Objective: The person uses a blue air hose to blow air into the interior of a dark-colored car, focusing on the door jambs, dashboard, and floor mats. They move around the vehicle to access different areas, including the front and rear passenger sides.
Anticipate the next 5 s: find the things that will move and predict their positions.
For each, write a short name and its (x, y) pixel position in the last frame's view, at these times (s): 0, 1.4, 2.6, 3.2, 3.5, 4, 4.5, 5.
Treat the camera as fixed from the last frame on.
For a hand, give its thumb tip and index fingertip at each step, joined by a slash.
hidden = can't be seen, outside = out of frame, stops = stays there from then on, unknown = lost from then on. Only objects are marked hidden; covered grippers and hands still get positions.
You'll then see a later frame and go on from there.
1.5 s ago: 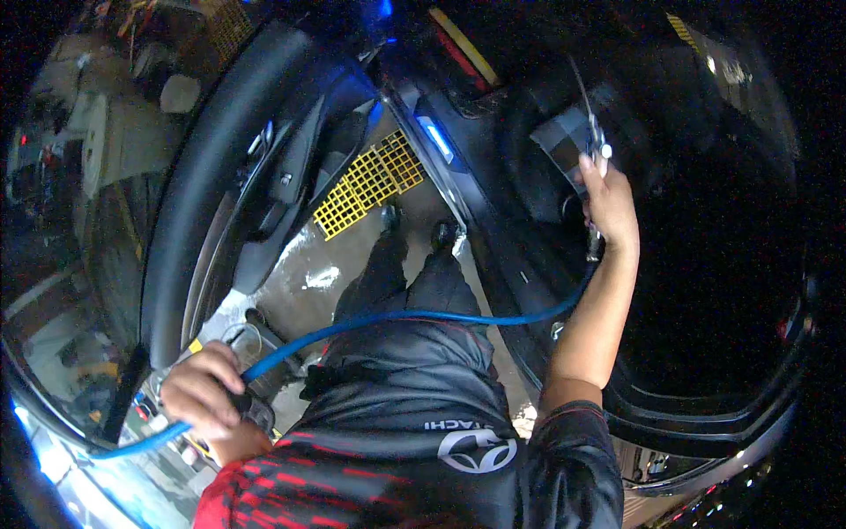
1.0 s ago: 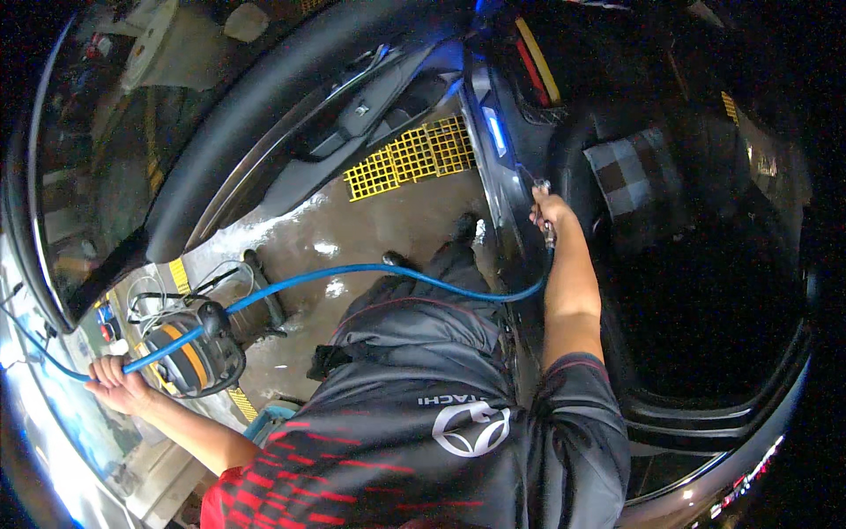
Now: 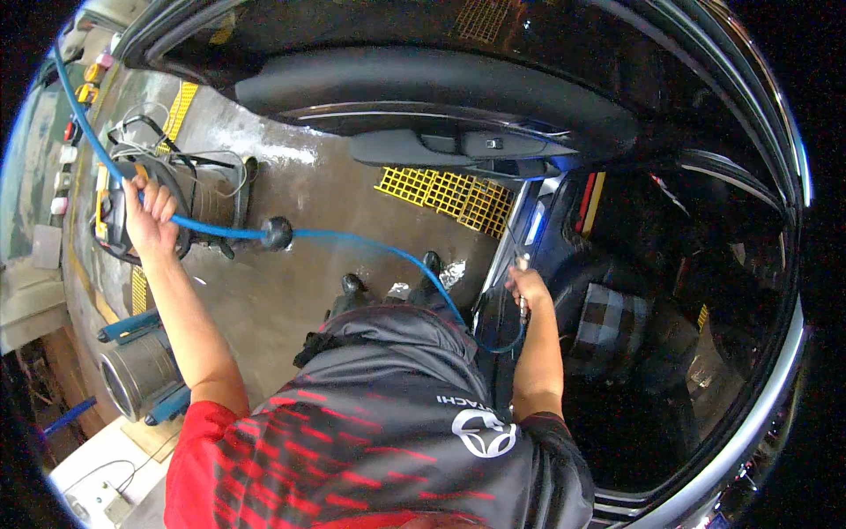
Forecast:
metal air blow gun: (524, 266) (205, 121) (336, 25) outside outside outside (569, 58) (556, 67)
blue air hose: (284, 234) (159, 105) outside outside outside outside (593, 32) (592, 48)
dark car door with side mirror: hidden (631, 66) (631, 66) (631, 66) (631, 66) (631, 66) (631, 66) (631, 86)
left hand: (126, 182)/(141, 183) (163, 101)/(175, 104) unknown
right hand: (511, 267)/(511, 281) (207, 135)/(218, 110) (314, 18)/(337, 28) outside outside outside (546, 42)/(549, 50) (531, 45)/(535, 57)

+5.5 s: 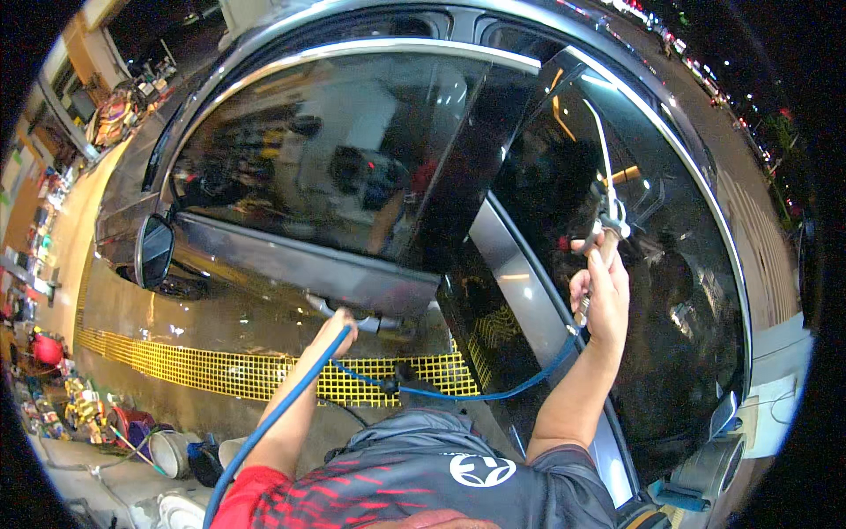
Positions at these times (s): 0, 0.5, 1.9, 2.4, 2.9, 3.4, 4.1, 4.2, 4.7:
metal air blow gun: (609, 218) (525, 165) (443, 209) (389, 226) (337, 229) (293, 238) (273, 122) (263, 109) (264, 129)
blue air hose: (330, 350) (417, 447) (315, 383) (237, 342) (281, 331) (248, 210) (233, 207) (224, 213) (217, 209)
dark car door with side mirror: (311, 258) (240, 322) (187, 384) (173, 319) stops
left hand: (351, 329)/(353, 332) (261, 456)/(260, 454) (183, 503)/(172, 493) (152, 437)/(143, 438) unknown
right hand: (595, 250)/(587, 241) (521, 187)/(507, 184) (447, 223)/(453, 225) (394, 235)/(399, 240) (338, 235)/(341, 238) (298, 241)/(300, 243) (275, 136)/(271, 126) (264, 125)/(261, 115) (251, 101)/(251, 103)

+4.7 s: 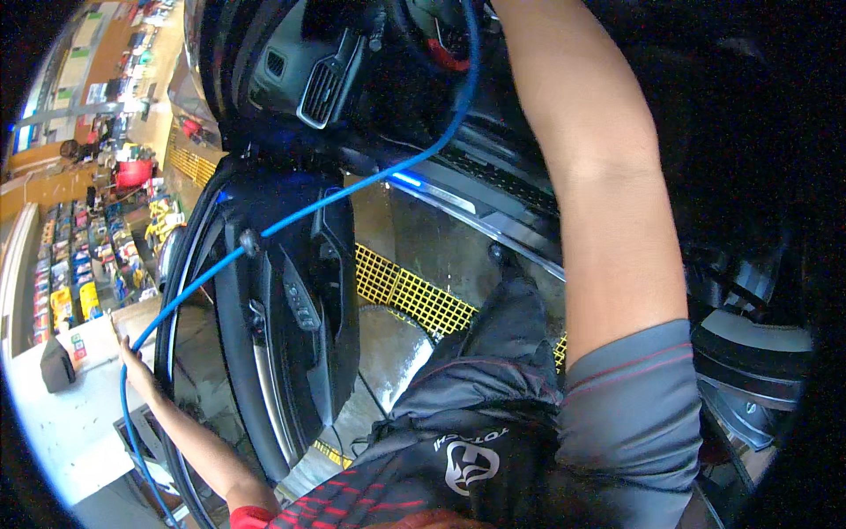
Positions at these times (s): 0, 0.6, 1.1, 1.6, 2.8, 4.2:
metal air blow gun: (404, 43) (406, 95) (526, 57) (585, 149) (624, 66) (574, 107)
blue air hose: (291, 218) (304, 290) (311, 293) (335, 296) (340, 255) (329, 304)
right hand: outside (433, 128)/(431, 113) (526, 91)/(534, 82) (576, 164)/(580, 163) (626, 83)/(633, 86) (563, 124)/(569, 134)

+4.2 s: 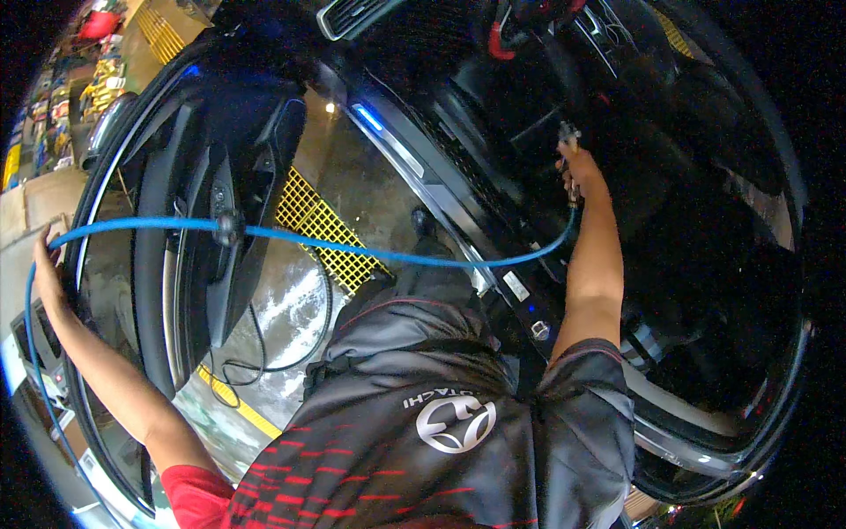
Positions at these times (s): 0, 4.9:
metal air blow gun: (568, 139) (440, 172)
blue air hose: (278, 234) (329, 256)
right hand: (551, 147)/(550, 156) (427, 179)/(438, 191)

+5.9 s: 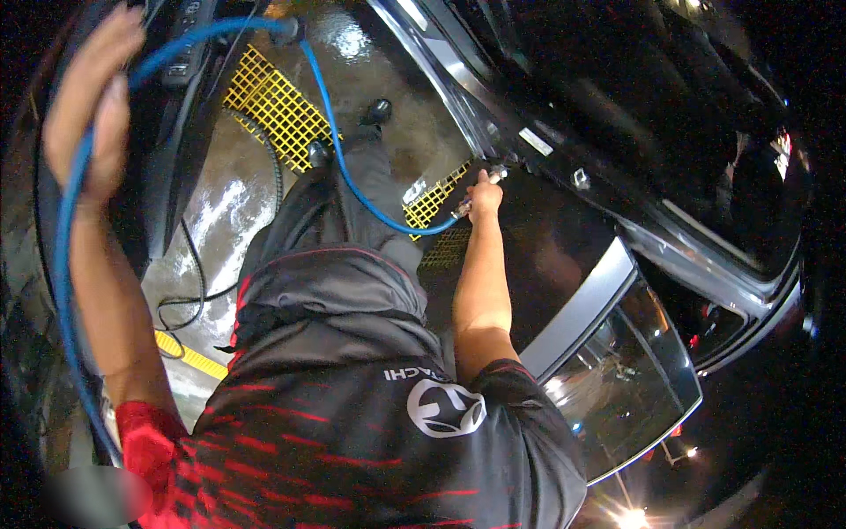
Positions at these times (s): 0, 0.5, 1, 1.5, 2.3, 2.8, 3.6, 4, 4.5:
metal air blow gun: (490, 177) (596, 283) (527, 218) (518, 142) outside outside outside outside outside
blue air hose: (304, 46) (296, 175) (292, 146) (262, 91) (214, 54) (202, 80) (205, 54) (211, 37) (212, 53)
left hand: (116, 80)/(136, 29) (131, 150)/(130, 123) (133, 149)/(131, 125) (106, 143)/(91, 116) (100, 135)/(79, 99) stops
right hand: (480, 172)/(476, 183) (577, 278)/(571, 283) (515, 218)/(511, 233) (509, 139)/(501, 149) outside outside outside outside outside

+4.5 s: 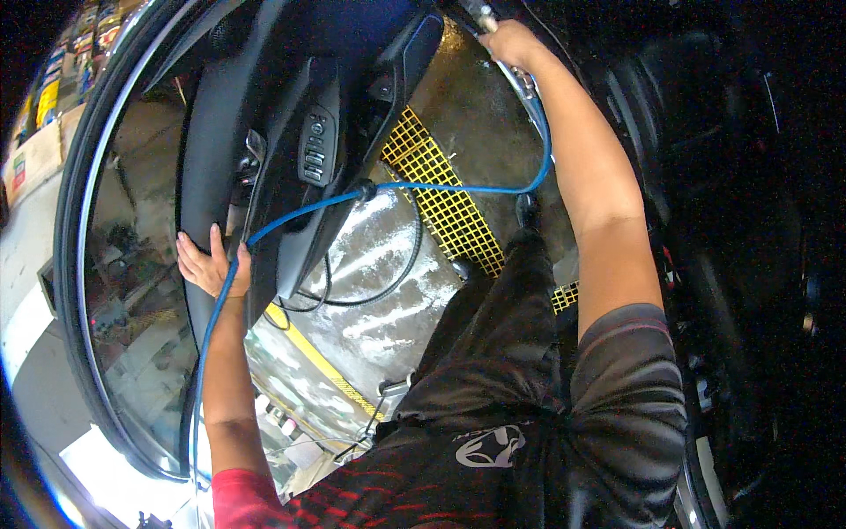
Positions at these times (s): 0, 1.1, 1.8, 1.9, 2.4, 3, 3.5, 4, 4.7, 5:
metal air blow gun: (484, 17) (442, 200) (490, 272) (484, 255) (480, 253) (522, 188) (248, 484) (251, 474) (265, 379) (272, 337)
blue air hose: (337, 200) (320, 231) (306, 310) (309, 281) (306, 286) (251, 344) (324, 406) (358, 430) (365, 401) (364, 387)
left hand: (240, 241)/(213, 222) (243, 241)/(217, 221) (310, 289)/(304, 270) (318, 262)/(315, 241) (303, 265)/(276, 251) (221, 315)/(203, 306) (331, 341)/(327, 333) (374, 370)/(375, 363) (370, 372)/(371, 365) (361, 376)/(359, 370)
right hand: (478, 40)/(493, 45) (443, 224)/(444, 216) (474, 289)/(474, 268) (474, 282)/(476, 261) (481, 296)/(490, 289) (488, 254)/(483, 229) (291, 505)/(272, 471) (266, 484)/(242, 469) (271, 388)/(266, 372) (282, 348)/(282, 330)

